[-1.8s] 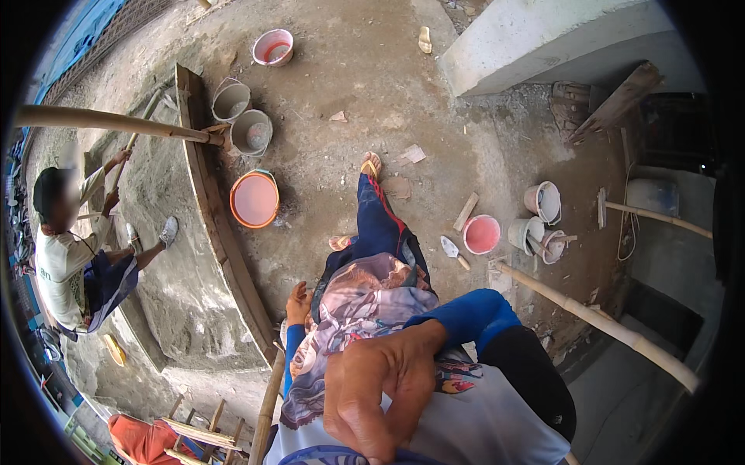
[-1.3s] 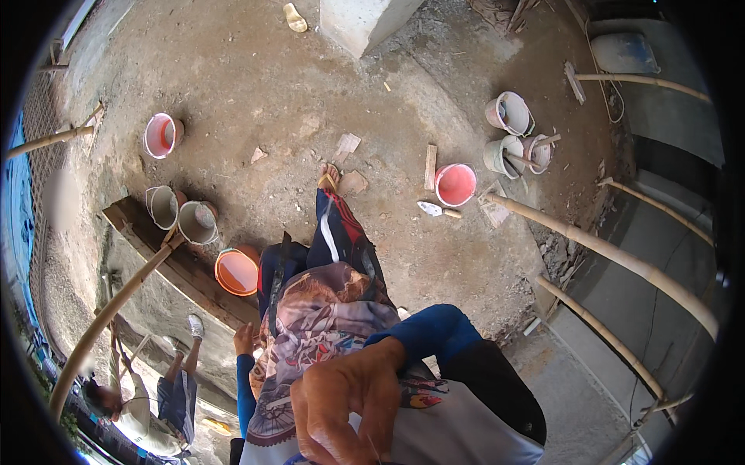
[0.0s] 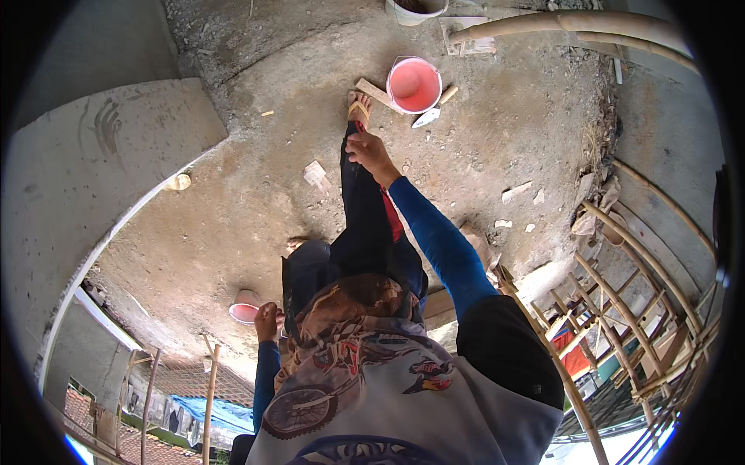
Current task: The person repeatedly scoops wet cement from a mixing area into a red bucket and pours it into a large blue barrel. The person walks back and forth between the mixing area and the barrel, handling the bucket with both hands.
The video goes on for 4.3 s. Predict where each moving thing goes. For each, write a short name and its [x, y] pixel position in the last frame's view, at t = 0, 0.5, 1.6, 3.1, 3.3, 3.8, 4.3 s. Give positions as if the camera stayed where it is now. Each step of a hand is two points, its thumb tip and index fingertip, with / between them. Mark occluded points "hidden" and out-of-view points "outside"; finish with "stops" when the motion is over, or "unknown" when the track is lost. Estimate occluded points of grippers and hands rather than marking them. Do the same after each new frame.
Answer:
red plastic bucket with wire handle: [413, 86] [416, 81] [399, 78] hidden hidden hidden hidden
left hand: [272, 304]/[273, 302] [293, 206]/[293, 216] [282, 167]/[284, 174] unknown
right hand: [350, 144]/[348, 142] [391, 77]/[396, 78] [416, 94]/[422, 93] unknown

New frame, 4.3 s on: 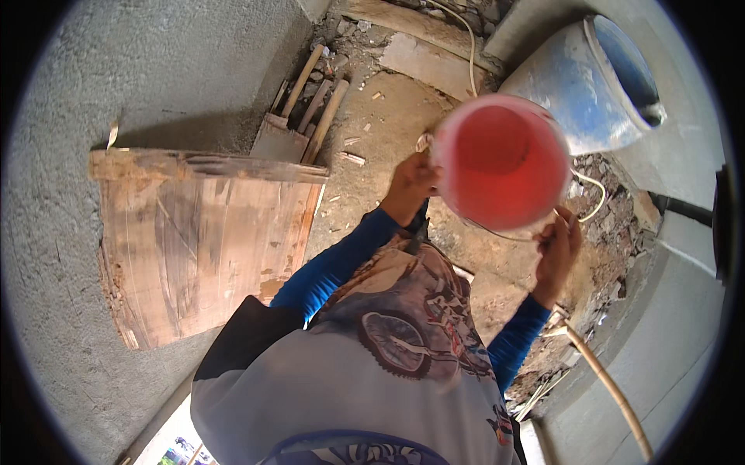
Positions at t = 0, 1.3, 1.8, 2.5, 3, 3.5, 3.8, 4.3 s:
red plastic bucket with wire handle: [499, 160] [575, 106] [559, 112] [559, 111] [610, 75] [641, 65] [655, 58] [591, 32]
left hand: [441, 170]/[438, 170] [365, 183]/[369, 191] [425, 175]/[412, 185] [445, 179]/[440, 185] [443, 158]/[439, 162] [435, 194]/[434, 199] [457, 210]/[453, 215] [431, 250]/[426, 254]
right hand: [560, 218]/[559, 206] [587, 101]/[587, 106] [558, 105]/[558, 109] [567, 106]/[564, 105] [629, 76]/[630, 78] unknown

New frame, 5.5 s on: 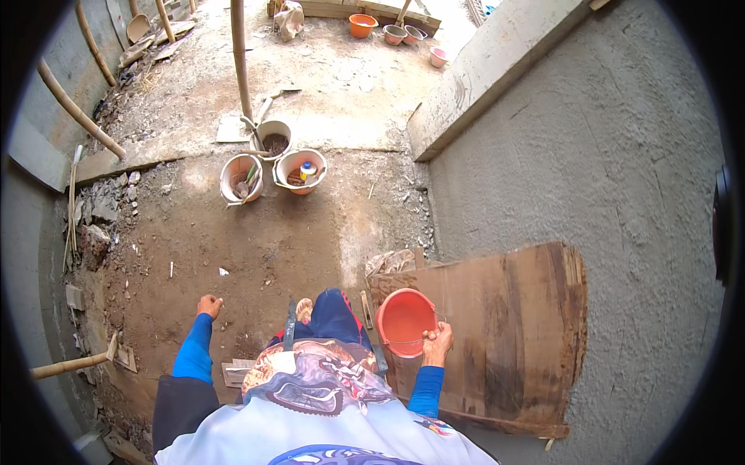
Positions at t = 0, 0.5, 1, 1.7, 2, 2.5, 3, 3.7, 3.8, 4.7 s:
red plastic bucket with wire handle: [407, 322] [420, 179] [420, 85] [428, 33] [438, 14] [435, 0] [426, 0] outside outside outside
left hand: [221, 301]/[215, 302] [234, 236]/[230, 243] [269, 125]/[262, 130] [382, 13]/[379, 15] [416, 14]/[412, 17] [427, 6]/[425, 11] [425, 5]/[425, 8] outside outside [411, 7]/[412, 8]
right hand: [442, 322]/[442, 328] [442, 180]/[442, 182] [436, 85]/[435, 85] [437, 33]/[436, 34] [444, 13]/[443, 15] outside outside outside outside outside

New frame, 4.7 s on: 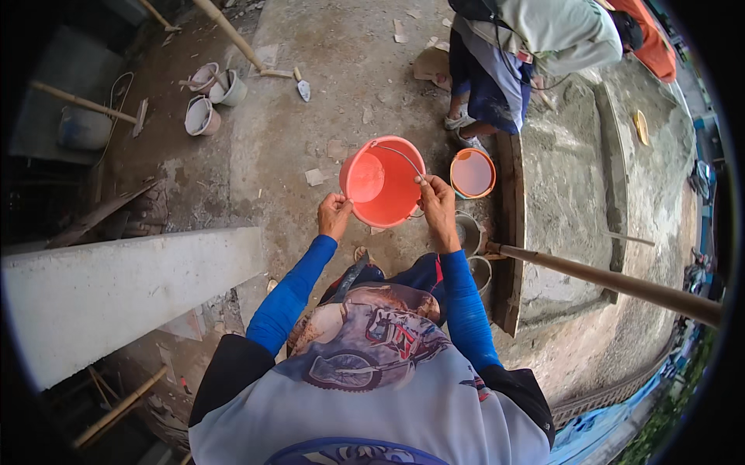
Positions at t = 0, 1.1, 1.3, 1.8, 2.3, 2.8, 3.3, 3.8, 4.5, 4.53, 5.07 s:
red plastic bucket with wire handle: [382, 181] [175, 102] [175, 92] [124, 118] [79, 155] [51, 131] [60, 137] [85, 132] [86, 142] [86, 142] [75, 141]
left hand: [350, 201]/[346, 202] [181, 181]/[188, 197] [170, 177]/[171, 189] [144, 196]/[146, 201] [124, 185]/[126, 187] [85, 199]/[86, 199] [96, 177]/[99, 177] [74, 188]/[77, 189] [70, 163]/[72, 164] [70, 163]/[72, 164] [81, 160]/[83, 160]
right hand: [421, 181]/[415, 182] [184, 88]/[185, 92] [183, 81]/[183, 83] [128, 109]/[129, 111] [82, 144]/[82, 145] [54, 123]/[55, 124] [58, 130]/[60, 130] [82, 134]/[83, 132] [84, 147]/[86, 146] [84, 147]/[85, 146] [73, 139]/[74, 140]

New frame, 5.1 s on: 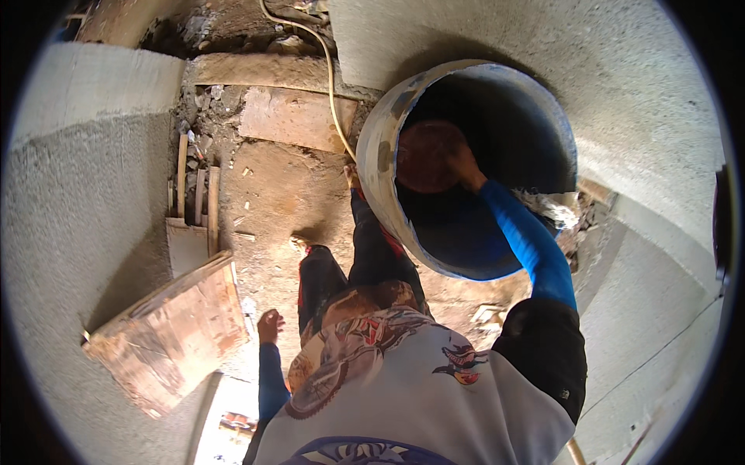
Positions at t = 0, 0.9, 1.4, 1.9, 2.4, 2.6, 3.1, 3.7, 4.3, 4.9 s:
red plastic bucket with wire handle: [428, 156] [534, 219] [326, 334] [212, 384] [223, 406] [227, 418] [231, 434] [231, 442] [220, 443] [216, 447]
left hand: [274, 312]/[275, 310] [312, 309]/[310, 306] [290, 343]/[290, 339] [308, 367]/[315, 361] [331, 392]/[337, 386] [322, 414]/[326, 408] [314, 408]/[316, 402] [293, 449]/[295, 445] [255, 447]/[257, 445] [225, 438]/[226, 435]

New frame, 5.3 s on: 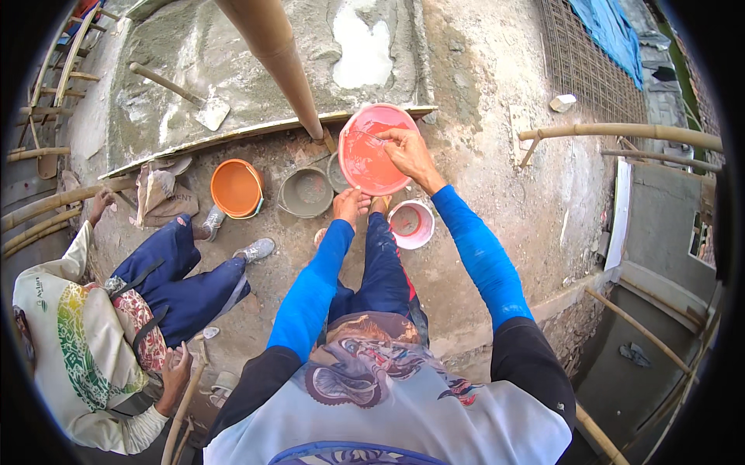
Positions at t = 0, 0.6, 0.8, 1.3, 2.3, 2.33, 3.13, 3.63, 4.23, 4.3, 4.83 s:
red plastic bucket with wire handle: [378, 149] [367, 109] [364, 90] [384, 114] [264, 360] [263, 373] outside outside outside outside outside
left hand: [357, 189]/[361, 191] [382, 101]/[381, 106] [412, 80]/[405, 83] [471, 135]/[459, 123] [362, 396]/[372, 387] [354, 401]/[364, 389] outside/[301, 458] outside outside outside outside
right hand: [387, 143]/[381, 135] [394, 79]/[389, 79] [420, 67]/[415, 64] [470, 100]/[461, 90] [252, 359]/[253, 354] [247, 373]/[249, 368] outside outside outside outside outside

